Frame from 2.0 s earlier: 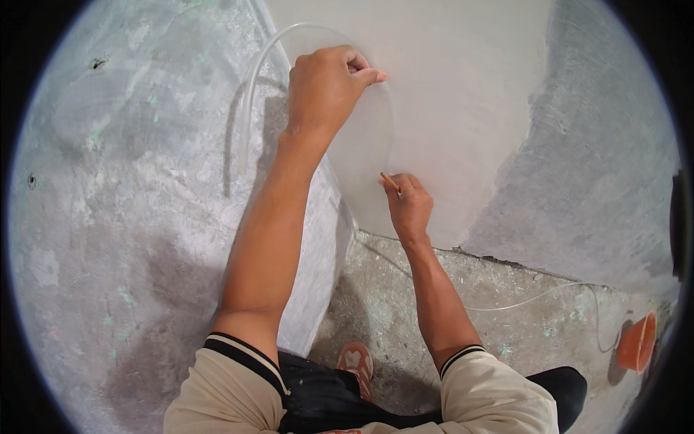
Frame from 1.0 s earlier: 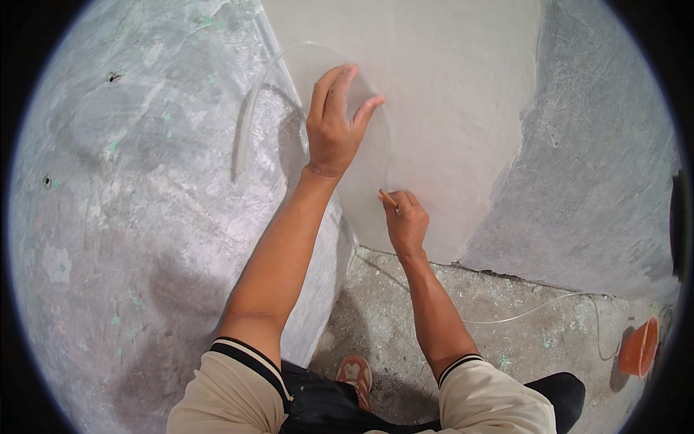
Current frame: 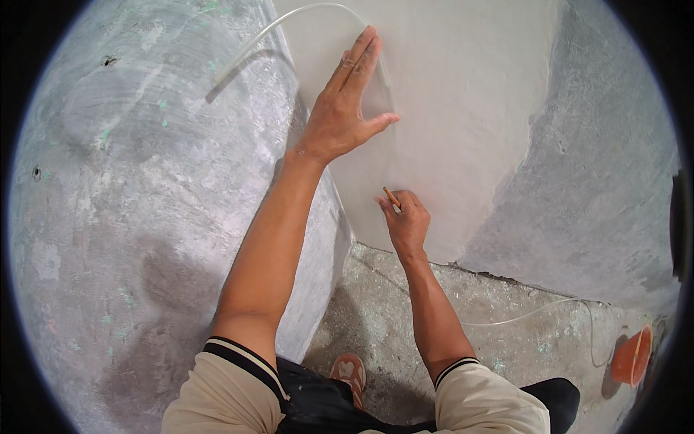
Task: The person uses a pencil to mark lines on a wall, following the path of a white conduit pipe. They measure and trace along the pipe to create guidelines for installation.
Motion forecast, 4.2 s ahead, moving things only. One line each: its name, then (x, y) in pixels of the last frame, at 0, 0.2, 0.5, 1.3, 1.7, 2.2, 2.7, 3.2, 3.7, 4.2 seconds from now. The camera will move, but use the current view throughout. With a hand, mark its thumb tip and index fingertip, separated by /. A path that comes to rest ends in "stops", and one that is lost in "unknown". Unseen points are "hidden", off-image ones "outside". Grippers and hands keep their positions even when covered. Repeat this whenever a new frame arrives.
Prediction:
brown wooden pencil: (393, 197) (387, 215) (409, 235) (445, 224) (450, 222) (472, 221) (473, 222) (477, 216) (456, 217) (450, 215)
long translucent plastic tube: (391, 109) (390, 109) (390, 108) (391, 110) (391, 109) (391, 109) (391, 109) (386, 107) (378, 101) (373, 100)
right hand: (382, 198)/(392, 200) (373, 214)/(383, 219) (397, 230)/(402, 240) (433, 216)/(426, 223) (423, 223)/(422, 217) (427, 230)/(438, 202) (427, 228)/(432, 220) (437, 220)/(440, 216) (421, 211)/(418, 214) (420, 209)/(421, 219)

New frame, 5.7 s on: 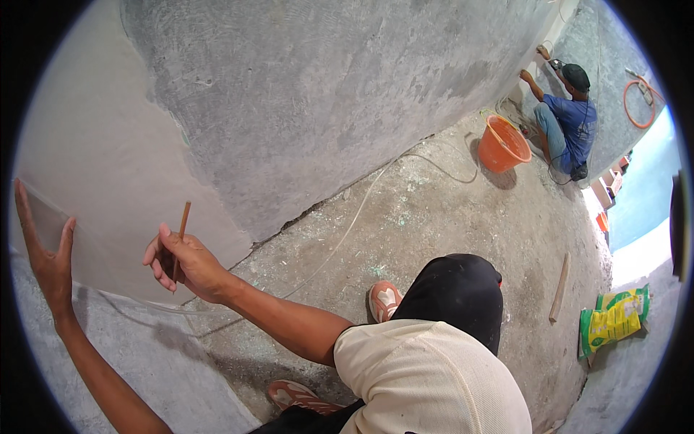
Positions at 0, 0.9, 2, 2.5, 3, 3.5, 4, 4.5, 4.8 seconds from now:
brown wooden pencil: (181, 239) (183, 242) (179, 239) (168, 250) (159, 261) (169, 262) (129, 222) (108, 221) (106, 222)
right hand: (168, 220)/(151, 264) (170, 220)/(154, 264) (164, 219)/(148, 264) (157, 219)/(132, 276) (145, 231)/(134, 286) (120, 259)/(120, 264) (108, 217)/(102, 209) (88, 210)/(85, 206) (86, 213)/(83, 207)

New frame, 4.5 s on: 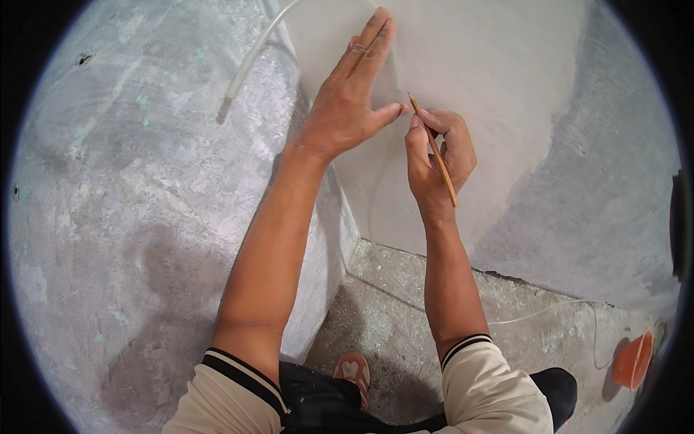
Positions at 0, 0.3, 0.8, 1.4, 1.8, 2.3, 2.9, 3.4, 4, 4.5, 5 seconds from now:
brown wooden pencil: (434, 150) (430, 148) (427, 146) (427, 147) (430, 146) (440, 149) (437, 142) (435, 143) (435, 143) (437, 144) (474, 166)
right hand: (417, 119)/(424, 116) (412, 118)/(420, 113) (410, 117)/(418, 113) (411, 119)/(418, 115) (412, 117)/(419, 114) (422, 122)/(428, 115) (416, 114)/(422, 111) (414, 113)/(419, 111) (415, 113)/(421, 110) (415, 114)/(421, 112) (463, 137)/(458, 137)

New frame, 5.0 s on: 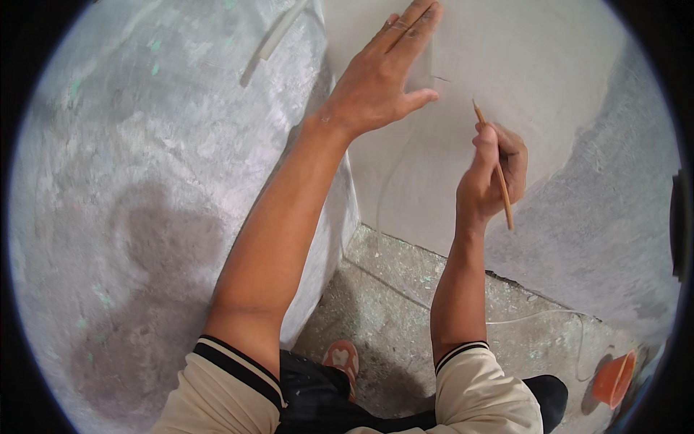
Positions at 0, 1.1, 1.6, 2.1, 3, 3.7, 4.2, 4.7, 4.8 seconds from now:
brown wooden pencil: (496, 164) (397, 202) (366, 421) outside outside outside hidden hidden hidden
long translucent plastic tube: (430, 78) (371, 80) (162, 379) hidden hidden hidden hidden hidden hidden
left hand: (435, 95)/outside outside unknown
right hand: (488, 134)/(483, 133) (384, 192)/(387, 200) (360, 426)/(362, 410) outside outside outside unknown

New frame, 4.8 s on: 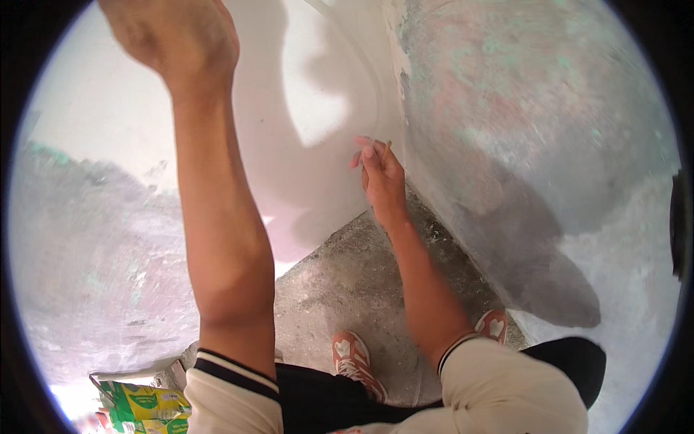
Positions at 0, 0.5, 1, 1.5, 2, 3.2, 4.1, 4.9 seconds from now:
brown wooden pencil: (385, 153) (358, 142) (362, 138) (358, 145) (342, 156) (334, 144) (321, 148) (429, 125)
long translucent plastic tube: (356, 52) (301, 44) (308, 46) (318, 49) (307, 44) (302, 51) (289, 61) (295, 84)
right hand: (366, 147)/(354, 143) (341, 137)/(335, 150) (342, 136)/(340, 149) (337, 143)/(337, 154) (320, 156)/(323, 164) (318, 143)/(323, 139) (305, 152)/(309, 147) (435, 87)/(388, 103)

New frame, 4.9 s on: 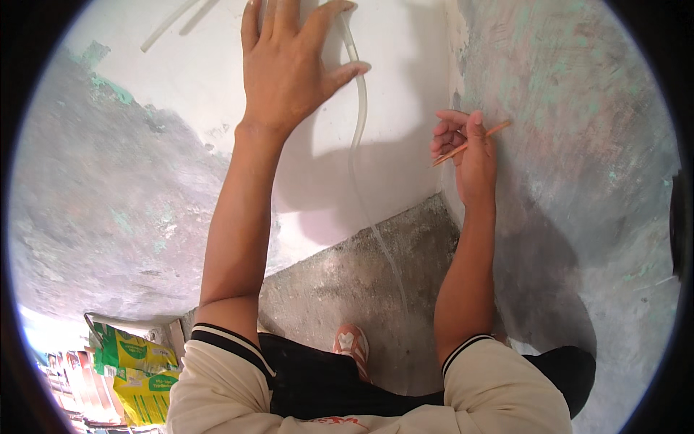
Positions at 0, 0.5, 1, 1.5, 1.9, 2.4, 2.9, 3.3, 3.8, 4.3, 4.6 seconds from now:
brown wooden pencil: (472, 142) (469, 141) (467, 132) (466, 133) (472, 136) (476, 136) (477, 137) (477, 137) (479, 140) stops
right hand: (482, 108)/(438, 115) (494, 120)/(445, 128) (459, 115)/(450, 114) (447, 117)/(445, 109) (449, 115)/(451, 110) (455, 116)/(455, 112) (455, 115)/(456, 112) (455, 114)/(455, 112) (456, 114)/(455, 114) (470, 110)/(467, 109) (463, 111)/(461, 107)

